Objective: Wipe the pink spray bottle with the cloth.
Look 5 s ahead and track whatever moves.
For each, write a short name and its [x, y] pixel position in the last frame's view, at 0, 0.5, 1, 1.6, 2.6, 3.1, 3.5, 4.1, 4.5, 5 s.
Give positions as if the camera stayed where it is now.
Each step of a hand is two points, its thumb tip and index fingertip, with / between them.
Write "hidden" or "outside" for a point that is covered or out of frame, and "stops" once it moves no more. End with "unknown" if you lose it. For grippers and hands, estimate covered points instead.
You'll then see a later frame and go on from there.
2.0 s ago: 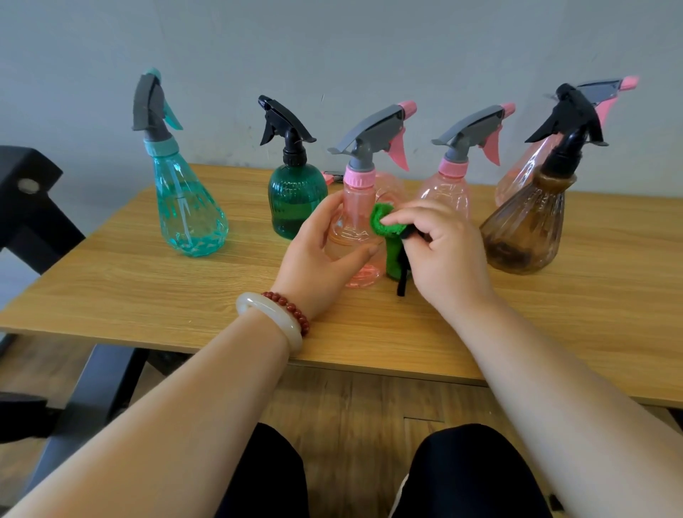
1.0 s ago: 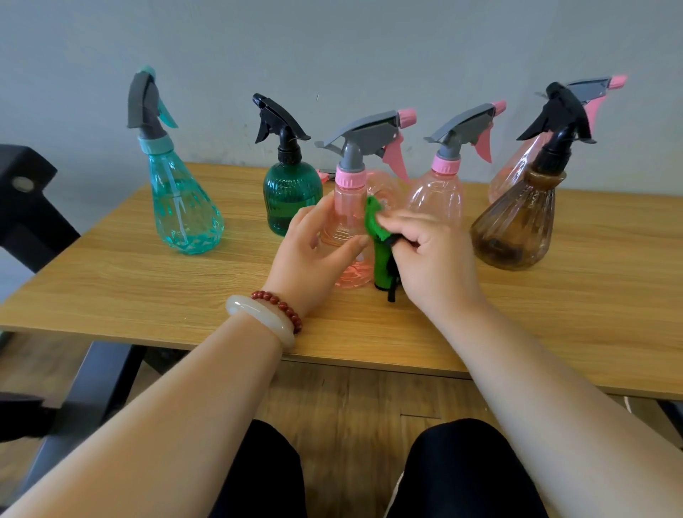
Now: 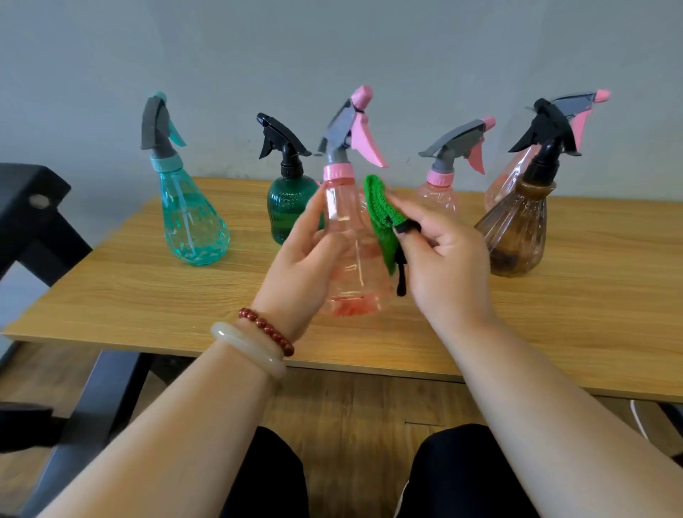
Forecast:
pink spray bottle with grey head: [346, 224] [354, 246] [349, 256] [351, 253] [353, 253] [361, 248] [357, 244] [360, 246] [352, 242] [360, 254]
green cloth with black trim: [385, 221] [385, 231] [374, 252] [380, 245] [381, 224] [379, 221] [374, 222] [388, 222] [390, 228] [364, 224]
left hand: [348, 228]/[347, 180] [367, 249]/[377, 215] [366, 254]/[373, 220] [365, 254]/[375, 228] [366, 245]/[374, 226] [377, 230]/[384, 241] [372, 253]/[381, 235] [372, 261]/[383, 241] [356, 243]/[377, 236] [361, 236]/[389, 249]
right hand: [400, 227]/[389, 189] [395, 227]/[368, 200] [388, 254]/[350, 237] [385, 236]/[361, 216] [389, 229]/[372, 199] [395, 232]/[371, 201] [389, 231]/[364, 210] [393, 218]/[377, 191] [386, 243]/[376, 209] [391, 235]/[361, 206]

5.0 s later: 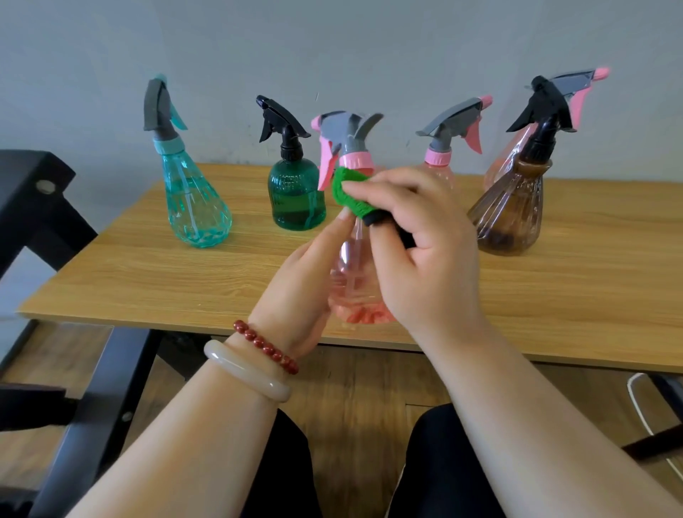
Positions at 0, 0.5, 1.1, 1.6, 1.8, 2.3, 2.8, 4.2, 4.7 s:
pink spray bottle with grey head: [357, 230] [361, 225] [354, 230] [331, 226] [341, 226] [343, 219] [343, 213] [342, 216] [334, 209]
green cloth with black trim: [361, 199] [380, 189] [358, 197] [371, 219] [375, 208] [378, 208] [385, 203] [360, 222] [352, 225]
left hand: [357, 210]/[385, 225] [373, 236]/[387, 236] [366, 241]/[385, 243] [333, 205]/[381, 207] [340, 204]/[381, 202] [352, 216]/[371, 212] [348, 214]/[372, 205] [342, 238]/[369, 240] [335, 212]/[360, 200]
right hand: [387, 209]/[357, 180] [396, 194]/[367, 165] [384, 204]/[345, 180] [392, 238]/[368, 211] [396, 223]/[372, 193] [362, 215]/[357, 186] [376, 208]/[358, 209] [363, 244]/[352, 191] [383, 239]/[346, 191]

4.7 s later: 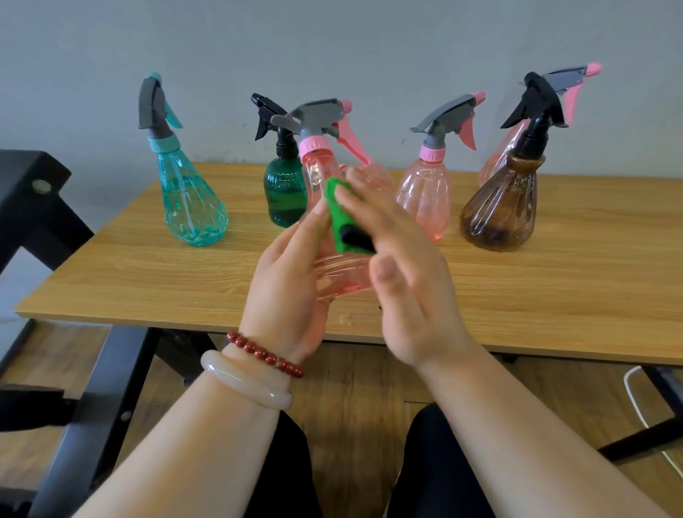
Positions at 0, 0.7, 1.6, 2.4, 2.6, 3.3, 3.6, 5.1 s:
pink spray bottle with grey head: [329, 205] [322, 212] [330, 212] [319, 193] [330, 199] [328, 199] [321, 199] [330, 196]
green cloth with black trim: [346, 220] [366, 226] [365, 217] [342, 253] [360, 200] [360, 213] [343, 245] [356, 197]
left hand: [329, 208]/[354, 196] [318, 207]/[346, 207] [323, 207]/[352, 205] [314, 198]/[350, 202] [324, 207]/[363, 207] [323, 205]/[356, 206] [311, 199]/[347, 202] [315, 195]/[362, 200]
right hand: [375, 232]/[340, 186] [352, 225]/[346, 196] [365, 211]/[359, 191] [333, 259]/[328, 215] [353, 209]/[350, 171] [360, 220]/[356, 191] [336, 251]/[329, 215] [362, 212]/[354, 169]

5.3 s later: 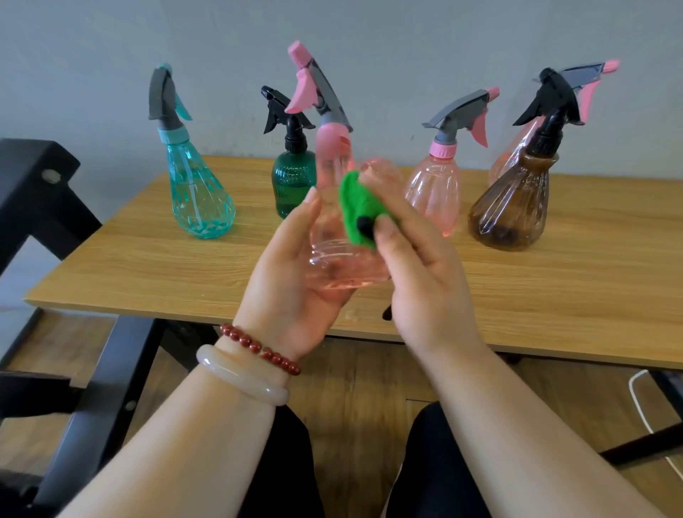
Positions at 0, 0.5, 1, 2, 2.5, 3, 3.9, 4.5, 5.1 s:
pink spray bottle with grey head: [337, 193] [355, 212] [340, 195] [355, 220] [349, 212] [348, 197] [351, 194] [349, 199] [355, 230]
green cloth with black trim: [363, 209] [369, 204] [359, 220] [358, 200] [374, 199] [378, 195] [373, 200] [402, 210] [416, 230]
left hand: [325, 195]/[366, 186] [342, 209]/[377, 224] [325, 193]/[372, 184] [347, 214]/[378, 213] [332, 211]/[376, 204] [330, 203]/[367, 198] [326, 195]/[376, 190] [341, 193]/[360, 184] [392, 280]/[378, 164]
right hand: [369, 216]/[359, 170] [369, 216]/[363, 167] [363, 229]/[359, 178] [362, 210]/[352, 164] [385, 202]/[369, 169] [392, 207]/[379, 167] [387, 218]/[375, 171] [364, 234]/[384, 174] [419, 189]/[389, 177]

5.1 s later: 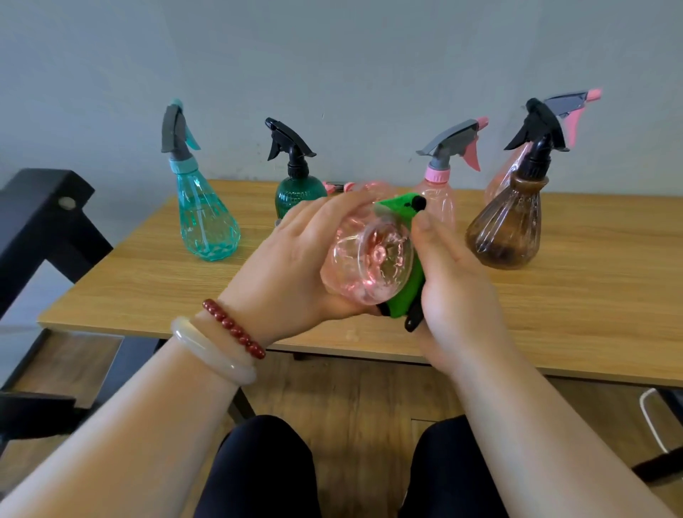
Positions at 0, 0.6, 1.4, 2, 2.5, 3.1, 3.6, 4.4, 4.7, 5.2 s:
pink spray bottle with grey head: [352, 254] [347, 255] [347, 248] [341, 234] [347, 252] [347, 247] [338, 254] [345, 253] [339, 250] [326, 250]
green cloth with black trim: [410, 254] [412, 207] [409, 214] [401, 220] [377, 224] [385, 228] [397, 227] [397, 220] [397, 226] [398, 236]
left hand: [388, 301]/[373, 193] [386, 291]/[367, 194] [397, 280]/[359, 183] [387, 204]/[360, 162] [322, 175]/[352, 189] [320, 171]/[353, 179] [363, 205]/[365, 185] [376, 218]/[373, 195] [368, 210]/[369, 186] [343, 200]/[359, 193]
right hand: [411, 216]/[383, 205] [403, 214]/[396, 187] [398, 222]/[390, 193] [403, 196]/[383, 179] [376, 227]/[363, 182] [383, 227]/[372, 192] [398, 210]/[372, 206] [394, 220]/[377, 186] [394, 219]/[373, 193] [399, 220]/[375, 214]

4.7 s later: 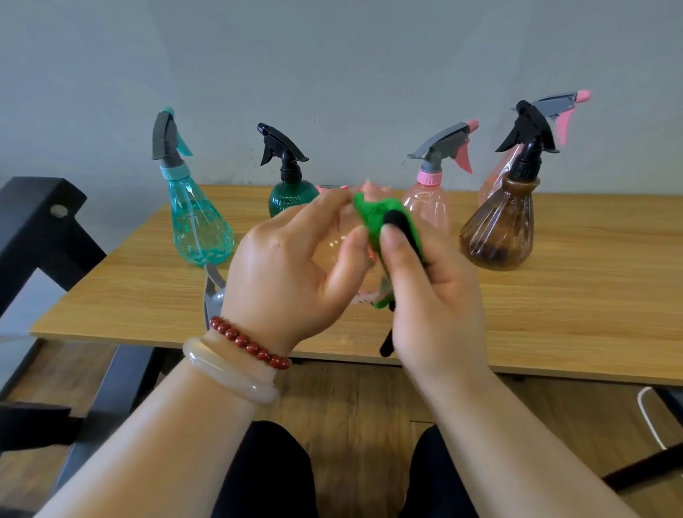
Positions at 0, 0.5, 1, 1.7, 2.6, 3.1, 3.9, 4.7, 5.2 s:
pink spray bottle with grey head: [330, 256] [317, 256] [342, 270] [323, 271] [322, 265] [317, 267] [304, 276] [302, 268] [320, 226]
green cloth with black trim: [387, 231] [389, 241] [390, 241] [365, 239] [377, 231] [384, 243] [403, 242] [381, 277] [366, 301]
left hand: [357, 216]/[360, 191] [333, 206]/[349, 199] [324, 207]/[359, 201] [295, 215]/[332, 204] [346, 231]/[340, 194] [337, 227]/[333, 192] [331, 246]/[321, 217] [369, 307]/[367, 203] [375, 264]/[270, 180]
right hand: [384, 225]/[362, 199] [390, 225]/[366, 219] [380, 229]/[374, 208] [356, 235]/[352, 209] [373, 219]/[369, 194] [376, 235]/[374, 211] [392, 239]/[386, 226] [325, 297]/[324, 254] [362, 262]/[370, 255]

